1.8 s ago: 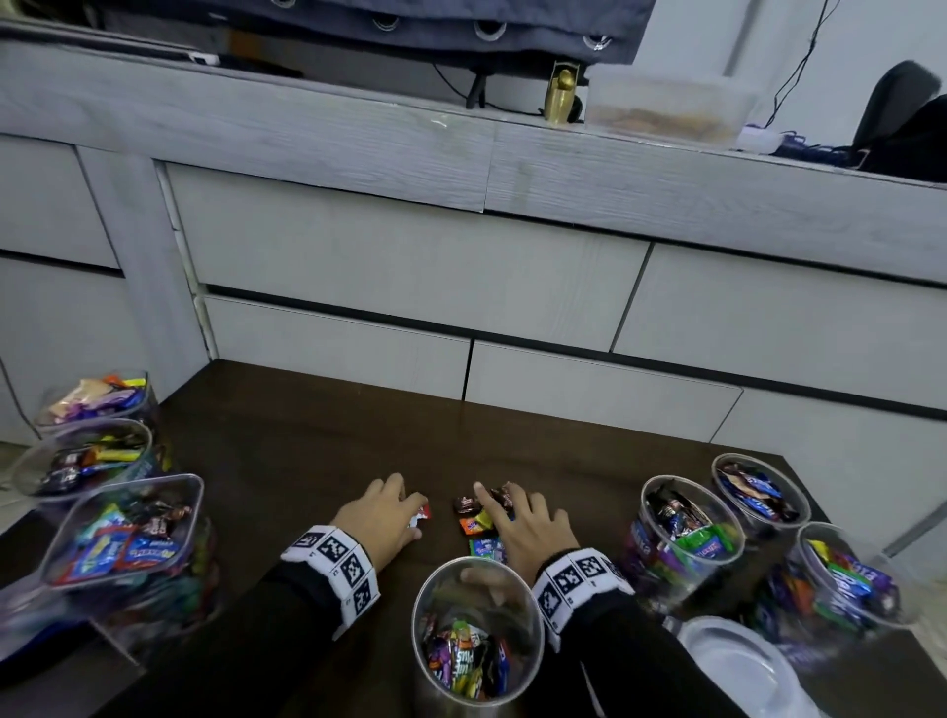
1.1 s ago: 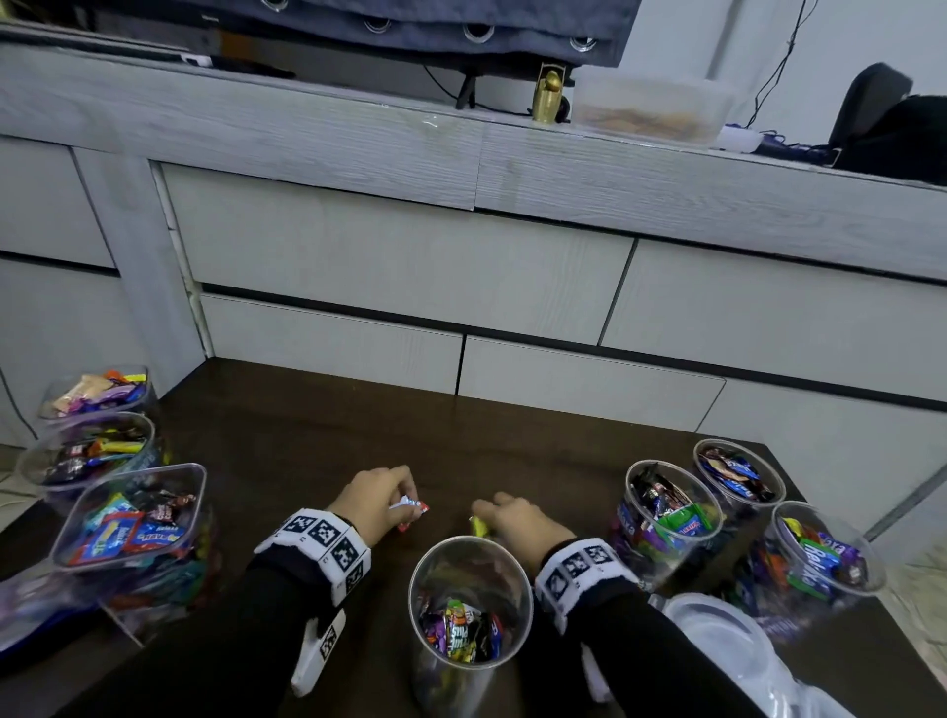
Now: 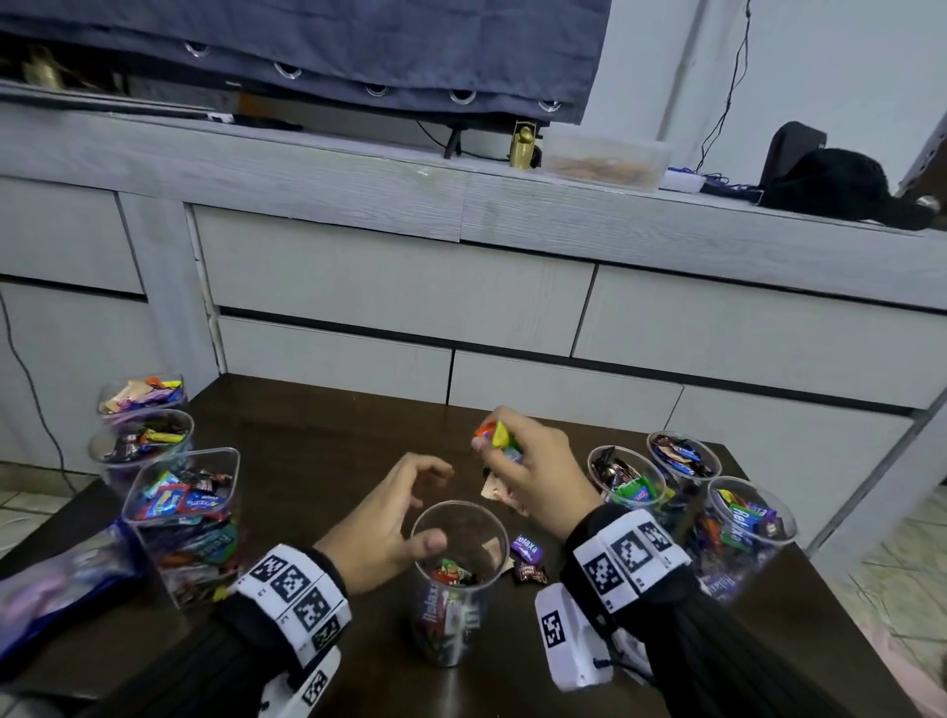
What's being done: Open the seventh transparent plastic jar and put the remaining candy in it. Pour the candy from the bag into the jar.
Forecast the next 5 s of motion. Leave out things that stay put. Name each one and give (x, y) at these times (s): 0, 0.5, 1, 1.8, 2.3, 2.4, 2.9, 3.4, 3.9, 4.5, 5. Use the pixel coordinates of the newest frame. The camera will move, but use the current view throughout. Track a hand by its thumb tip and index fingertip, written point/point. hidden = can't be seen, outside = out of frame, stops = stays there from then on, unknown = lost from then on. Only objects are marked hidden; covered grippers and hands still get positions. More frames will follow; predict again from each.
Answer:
round clear plastic jar: (453, 585) (446, 597) (450, 597) (456, 586) (455, 584) (456, 585) (457, 585) (455, 566) (468, 555) stops
blue-edged zip bag: (62, 589) (62, 589) (62, 589) (62, 589) (62, 589) (62, 589) (62, 589) (62, 589) (62, 589) (62, 589) (82, 574)
handful of colorful wrapped candies: (500, 441) (436, 534) (460, 540) (462, 565) (461, 565) (461, 564) (461, 562) hidden hidden hidden hidden
purple and brown wrapped candies: (528, 561) (528, 561) (528, 561) (528, 561) (532, 536) (533, 532) (536, 508) (476, 524) (467, 533) hidden hidden
left hand: (449, 536)/(458, 472) (459, 612)/(469, 532) (461, 611)/(475, 522) (465, 612)/(479, 521) (468, 611)/(481, 513) (468, 610)/(480, 515) (463, 609)/(473, 521) (470, 578)/(466, 498) (463, 558)/(440, 453) (92, 518)/(53, 505) (77, 619)/(48, 556)
right hand: (472, 441)/(483, 448) (424, 544)/(414, 518) (434, 567)/(429, 535) (518, 545)/(532, 513) (511, 558)/(495, 547) (517, 558)/(503, 556) (521, 510)/(508, 496) (455, 515)/(434, 496) (458, 514)/(445, 506) (296, 612)/(289, 562) (299, 657)/(299, 587)

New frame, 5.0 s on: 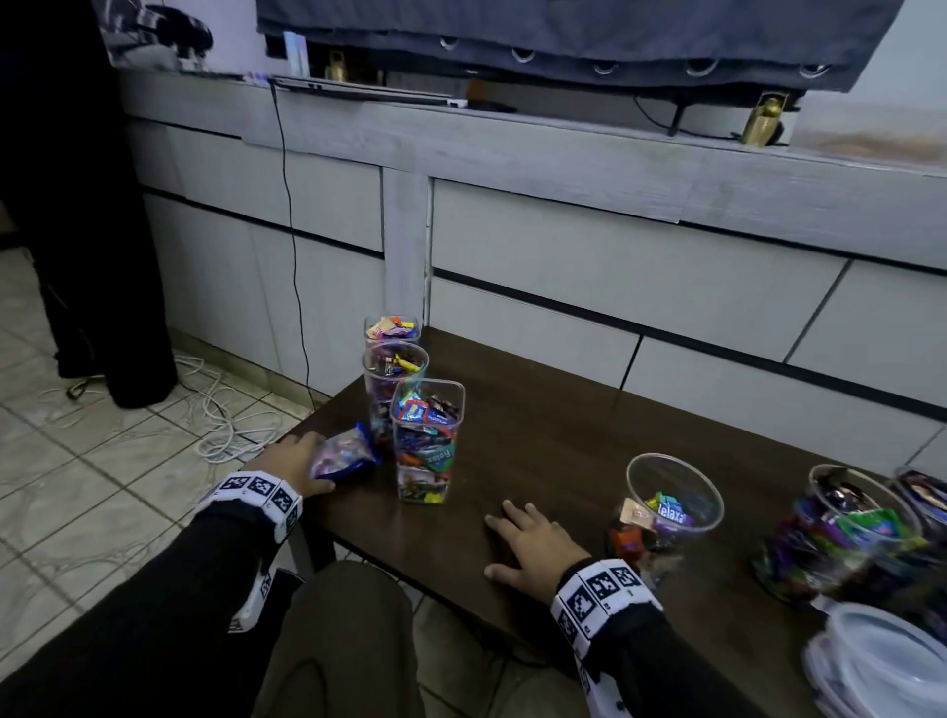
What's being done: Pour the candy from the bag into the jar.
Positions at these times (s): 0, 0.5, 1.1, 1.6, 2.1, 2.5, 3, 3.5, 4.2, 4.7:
blue-edged zip bag: (339, 454) (424, 563) (600, 607) (633, 593) (639, 610) (629, 616) (617, 617) (609, 621) (620, 573) (669, 412)
left hand: (334, 486)/(319, 436) (398, 582)/(433, 523) (594, 581)/(609, 596) (608, 542)/(614, 528) (622, 564)/(626, 553) (637, 567)/(619, 558) (629, 562)/(616, 553) (620, 565)/(616, 559) (625, 534)/(616, 503) (625, 418)/(619, 497)
right hand: (486, 568)/(486, 513) (528, 565)/(519, 548) (600, 609)/(606, 544) (635, 606)/(643, 559) (652, 553)/(650, 569) (643, 557)/(638, 552) (642, 552)/(640, 552) (624, 552)/(614, 538) (641, 516)/(625, 514) (696, 413)/(700, 408)

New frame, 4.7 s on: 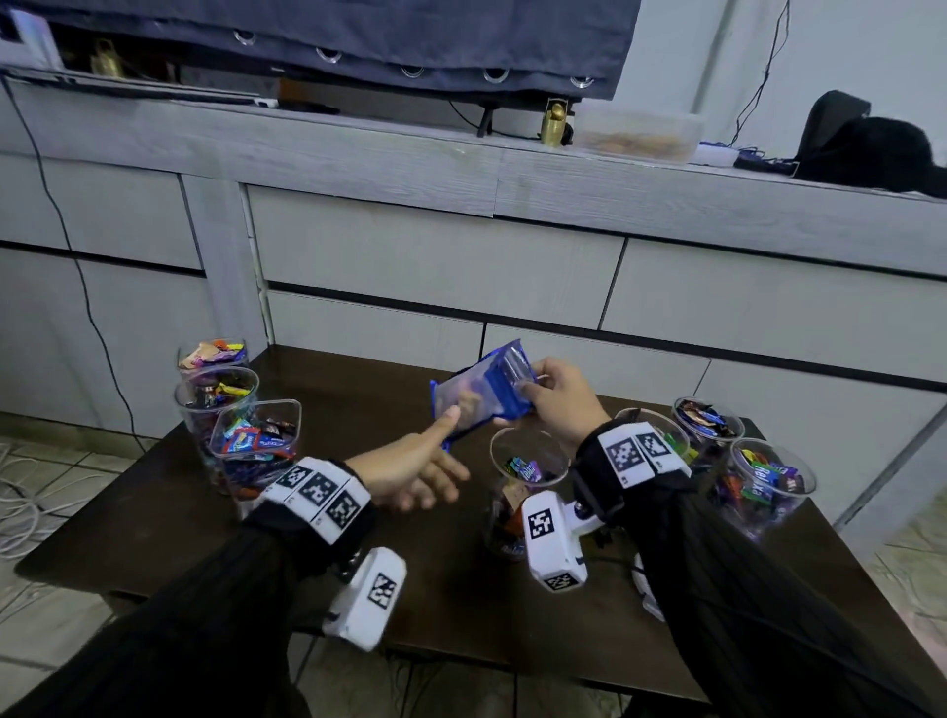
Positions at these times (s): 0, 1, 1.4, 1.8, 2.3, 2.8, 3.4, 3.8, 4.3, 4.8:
blue-edged zip bag: (484, 391) (532, 384) (536, 393) (539, 393) (537, 400) (536, 399) (545, 401) (536, 390) (535, 386) (543, 378)
left hand: (455, 403)/(464, 477) (516, 405)/(515, 374) (516, 408)/(523, 368) (515, 409)/(522, 362) (507, 412)/(524, 369) (503, 417)/(516, 367) (509, 418)/(526, 388) (499, 407)/(507, 375) (496, 401)/(503, 372) (492, 401)/(502, 367)
right hand: (517, 387)/(517, 382) (557, 443)/(558, 416) (553, 433)/(546, 427) (548, 433)/(546, 427) (549, 436)/(542, 426) (550, 434)/(545, 414) (560, 424)/(548, 413) (552, 425)/(553, 397) (554, 411)/(559, 400) (562, 403)/(573, 396)

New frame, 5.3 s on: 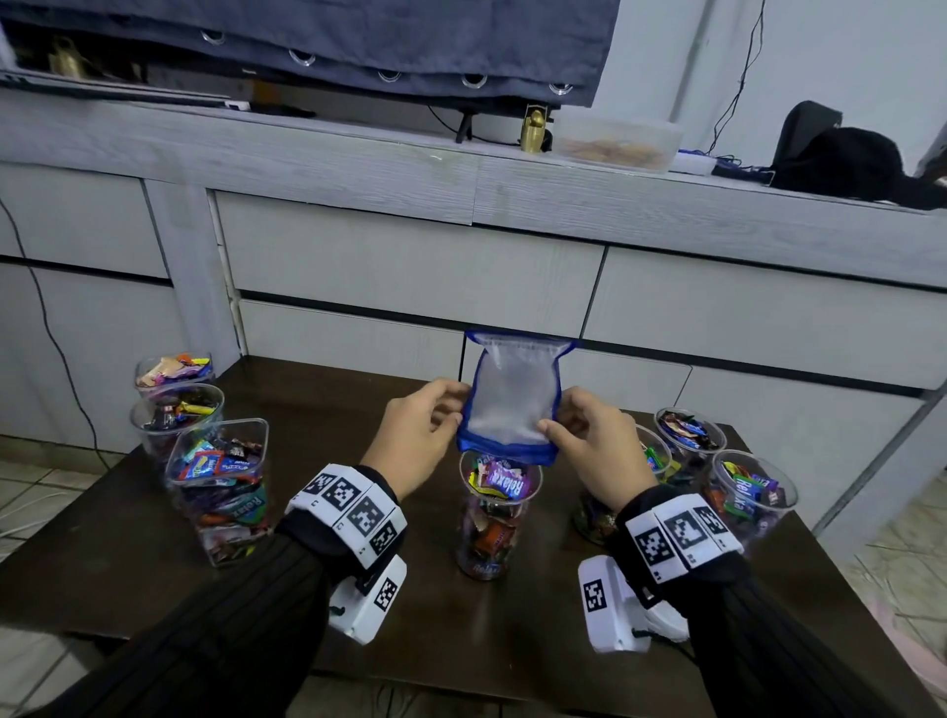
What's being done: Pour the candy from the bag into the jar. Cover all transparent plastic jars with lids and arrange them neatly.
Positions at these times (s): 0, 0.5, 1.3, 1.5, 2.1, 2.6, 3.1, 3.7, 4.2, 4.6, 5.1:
round clip-on plastic lid: hidden hidden hidden hidden hidden hidden (660, 565) (660, 565) (659, 564) (612, 523) (484, 470)
blue-edged zip bag: (513, 395) (521, 393) (509, 394) (468, 355) (38, 537) outside hidden hidden hidden hidden hidden
left hand: (457, 413)/(468, 384) (470, 415)/(472, 391) (470, 420)/(462, 398) (437, 396)/(423, 375) outside outside (19, 648)/(23, 632) (493, 529)/(450, 426) (512, 521)/(491, 445) (512, 521)/(492, 445) (497, 531)/(504, 467)
right hand: (538, 420)/(548, 416) (543, 418)/(552, 414) (526, 425)/(536, 407) (505, 403)/(515, 381) (278, 629)/(268, 582) (276, 634)/(266, 581) (295, 621)/(281, 580) (601, 499)/(613, 485) (619, 563)/(652, 529) (577, 542)/(607, 484) (452, 495)/(468, 435)

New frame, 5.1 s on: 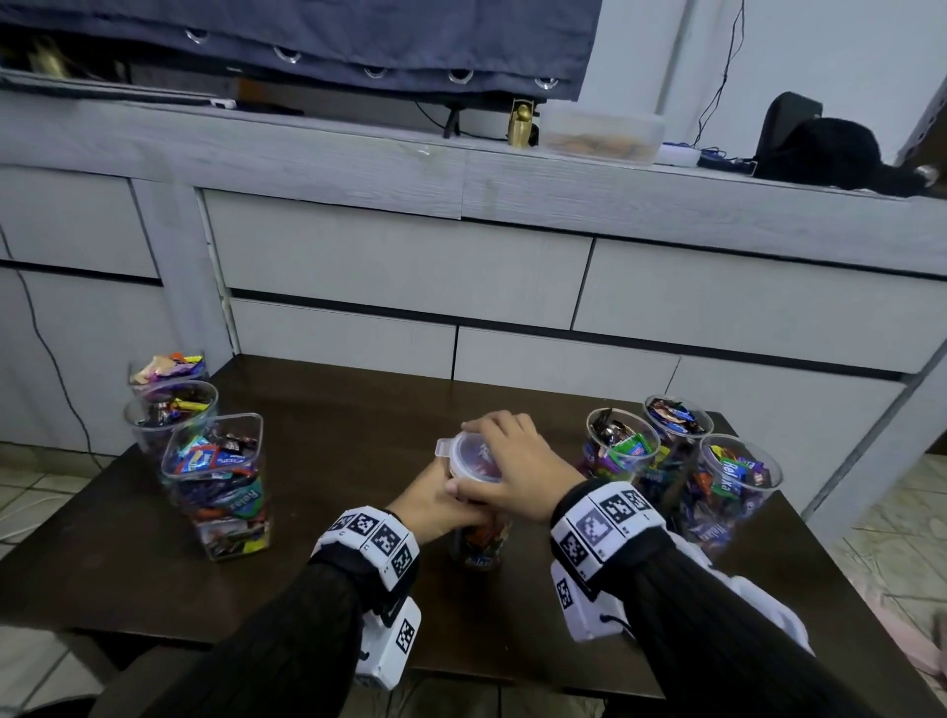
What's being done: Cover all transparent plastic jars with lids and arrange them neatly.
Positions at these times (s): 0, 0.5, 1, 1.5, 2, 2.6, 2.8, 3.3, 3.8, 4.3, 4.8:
round clear plastic jar: (479, 511) (475, 510) (476, 509) (476, 509) (472, 510) (470, 509) (474, 506) (482, 502) (497, 427) (512, 407) (512, 407)
round clear plastic jar: (614, 452) (614, 452) (614, 452) (614, 452) (614, 452) (614, 452) (614, 452) (614, 452) (614, 452) (606, 461) (599, 471)
round clip-on plastic lid: (476, 457) (474, 464) (483, 461) (483, 459) (478, 460) (478, 459) (482, 457) (486, 454) (506, 384) (517, 372) (517, 372)
left hand: (491, 517)/(497, 455) (497, 517)/(452, 413) (459, 502)/(440, 422) (484, 520)/(463, 447) (473, 514)/(464, 447) (491, 519)/(469, 435) (488, 518)/(479, 439) (486, 534)/(473, 442) (438, 550)/(421, 498) stops
right hand: (446, 483)/(461, 425) (456, 466)/(461, 423) (514, 500)/(495, 434) (488, 515)/(499, 445) (483, 467)/(500, 451) (508, 479)/(486, 468) (509, 489)/(486, 463) (487, 502)/(462, 445) (507, 416)/(499, 379) (517, 418)/(553, 366) (582, 458)/(625, 413)

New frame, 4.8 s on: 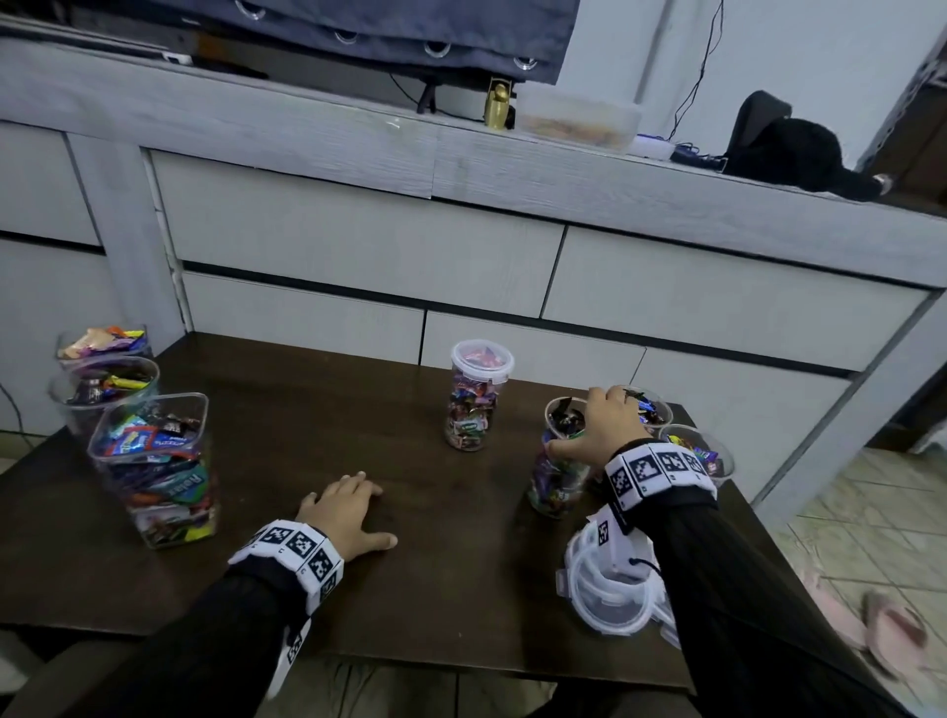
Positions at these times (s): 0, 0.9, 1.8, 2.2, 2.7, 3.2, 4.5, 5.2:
round clear plastic jar: (561, 459) (431, 512) (427, 502) (422, 509) (423, 502) (417, 502) (425, 496) (448, 515)
round clip-on plastic lid: (610, 577) hidden (557, 487) (448, 432) (435, 451) (422, 452) (436, 449) (460, 471)
left hand: (397, 536)/(381, 483) (446, 544)/(435, 456) (446, 528)/(430, 449) (449, 525)/(432, 442) (450, 522)/(433, 445) (448, 522)/(435, 444) (422, 509)/(418, 435) (478, 546)/(464, 444)
right hand: (544, 445)/(589, 402) (466, 504)/(485, 414) (551, 491)/(548, 470) (446, 424)/(446, 390) (437, 432)/(434, 419) (393, 470)/(393, 422) (468, 492)/(459, 444) (441, 522)/(426, 450)

